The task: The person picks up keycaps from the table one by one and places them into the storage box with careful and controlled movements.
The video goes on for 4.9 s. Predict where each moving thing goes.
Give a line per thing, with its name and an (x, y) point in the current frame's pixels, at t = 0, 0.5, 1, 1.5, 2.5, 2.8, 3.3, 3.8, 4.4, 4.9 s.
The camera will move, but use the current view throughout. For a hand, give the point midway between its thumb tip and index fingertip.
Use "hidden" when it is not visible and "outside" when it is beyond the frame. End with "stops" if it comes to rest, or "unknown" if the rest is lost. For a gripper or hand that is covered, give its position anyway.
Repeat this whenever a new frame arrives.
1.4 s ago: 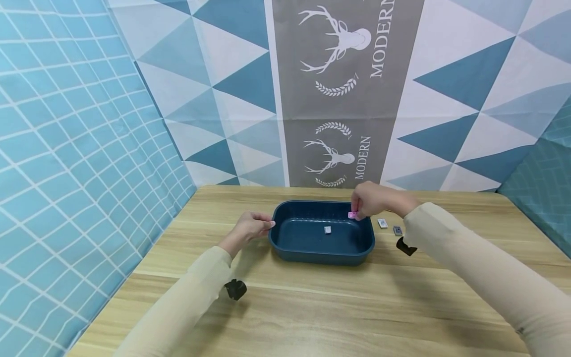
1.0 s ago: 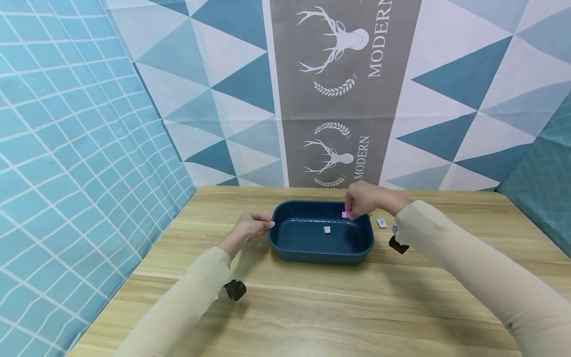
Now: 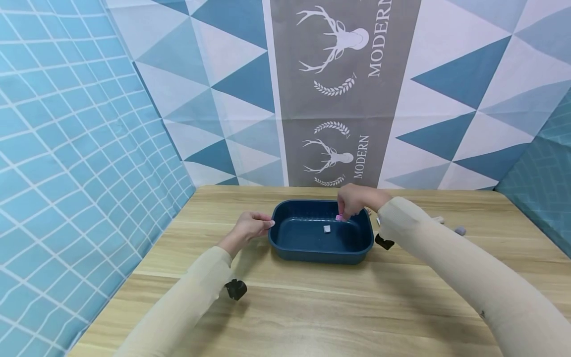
right hand: (339, 220) (339, 217) (340, 217) (341, 216) (351, 214) (356, 213) (368, 212) (383, 216) (396, 222) (405, 226)

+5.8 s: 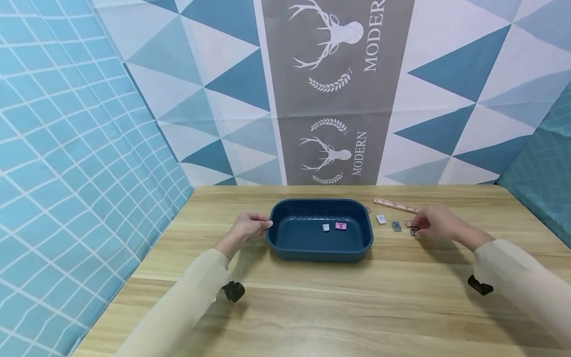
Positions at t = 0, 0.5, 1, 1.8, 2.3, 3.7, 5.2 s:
black translucent keycap: (415, 231) (415, 232) (415, 232) (413, 232) (410, 227) (398, 219) (381, 205)
right hand: (412, 232) (414, 235) (413, 237) (412, 235) (408, 232) (395, 224) (379, 210)

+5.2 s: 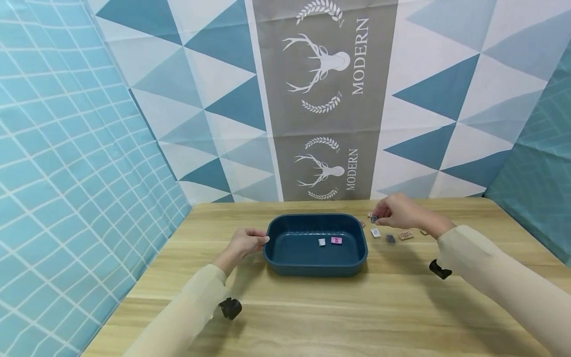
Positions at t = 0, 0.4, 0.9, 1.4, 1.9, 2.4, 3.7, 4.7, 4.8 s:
black translucent keycap: (374, 218) (365, 218) (359, 218) (354, 221) (349, 224) (340, 226) (315, 247) stops
right hand: (372, 223) (364, 223) (357, 222) (353, 225) (349, 225) (338, 226) (309, 225) (369, 225) (372, 227)

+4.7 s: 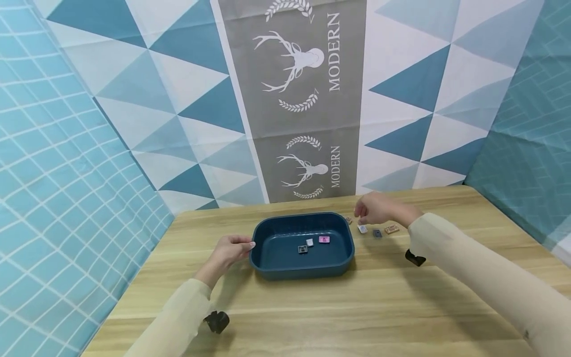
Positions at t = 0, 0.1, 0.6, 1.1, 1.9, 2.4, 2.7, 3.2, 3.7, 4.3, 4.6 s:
blue-gray translucent keycap: (377, 233) (377, 233) (377, 233) (375, 236) (371, 236) (372, 235) (370, 235) (368, 233) (369, 231) (367, 228) (366, 227)
right hand: (355, 222) (358, 224) (370, 232) (371, 239) (372, 241) (373, 239) (371, 238) (369, 237) (368, 234) (367, 233) (365, 231)

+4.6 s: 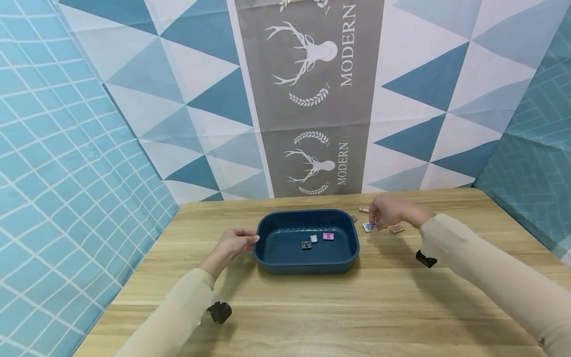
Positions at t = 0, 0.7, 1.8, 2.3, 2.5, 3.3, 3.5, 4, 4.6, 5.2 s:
blue-gray translucent keycap: (372, 225) (362, 222) (351, 220) (338, 217) (334, 217) (321, 216) (315, 215) (308, 215) (307, 235) (307, 235)
right hand: (371, 229) (363, 227) (352, 222) (339, 219) (335, 219) (320, 218) (315, 217) (306, 217) (308, 216) (336, 220)

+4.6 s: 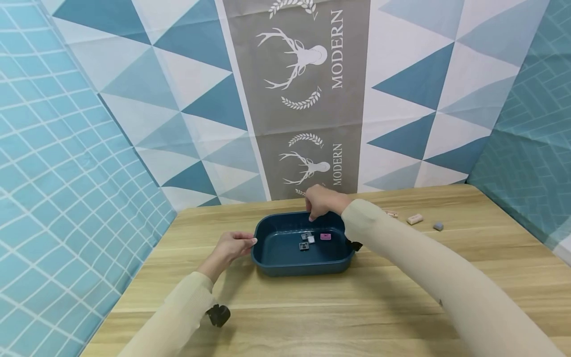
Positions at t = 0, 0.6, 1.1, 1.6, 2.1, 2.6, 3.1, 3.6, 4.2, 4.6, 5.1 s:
right hand: (304, 217) (332, 220) (345, 222) (363, 222) (377, 222) (382, 225) (389, 229) (392, 230) (391, 230) (389, 230) (387, 228)

